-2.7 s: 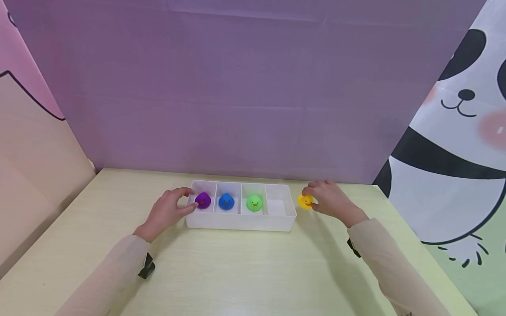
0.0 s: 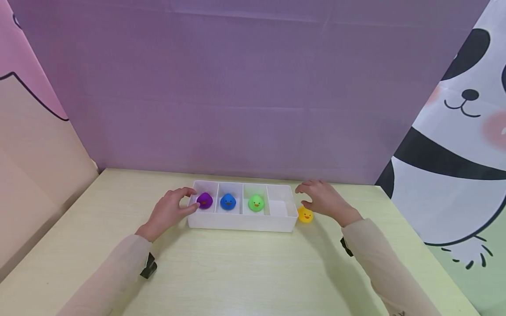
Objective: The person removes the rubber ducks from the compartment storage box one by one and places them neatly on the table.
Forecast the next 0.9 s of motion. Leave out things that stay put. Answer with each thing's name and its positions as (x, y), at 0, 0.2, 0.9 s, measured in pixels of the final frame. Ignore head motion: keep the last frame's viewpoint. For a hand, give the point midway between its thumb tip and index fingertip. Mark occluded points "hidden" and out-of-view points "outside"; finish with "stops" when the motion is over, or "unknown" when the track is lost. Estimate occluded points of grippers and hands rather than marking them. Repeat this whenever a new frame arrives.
right hand: (307, 197) (302, 195) (279, 195)

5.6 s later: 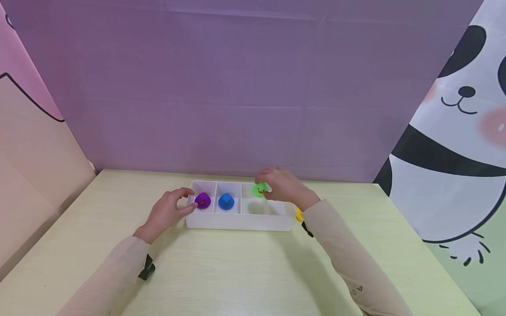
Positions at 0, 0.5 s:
green rubber duck: (260, 190) (273, 189)
right hand: (270, 189) (282, 188)

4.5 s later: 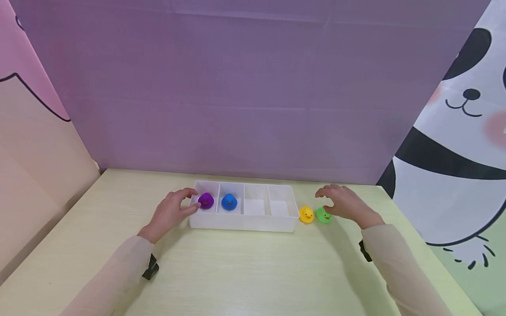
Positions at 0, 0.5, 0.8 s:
right hand: (328, 202) (312, 198) (302, 196)

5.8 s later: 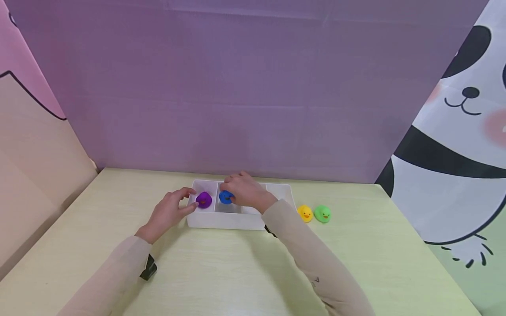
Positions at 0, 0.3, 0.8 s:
blue rubber duck: (226, 197) (227, 194) (235, 193)
right hand: (237, 195) (239, 192) (247, 190)

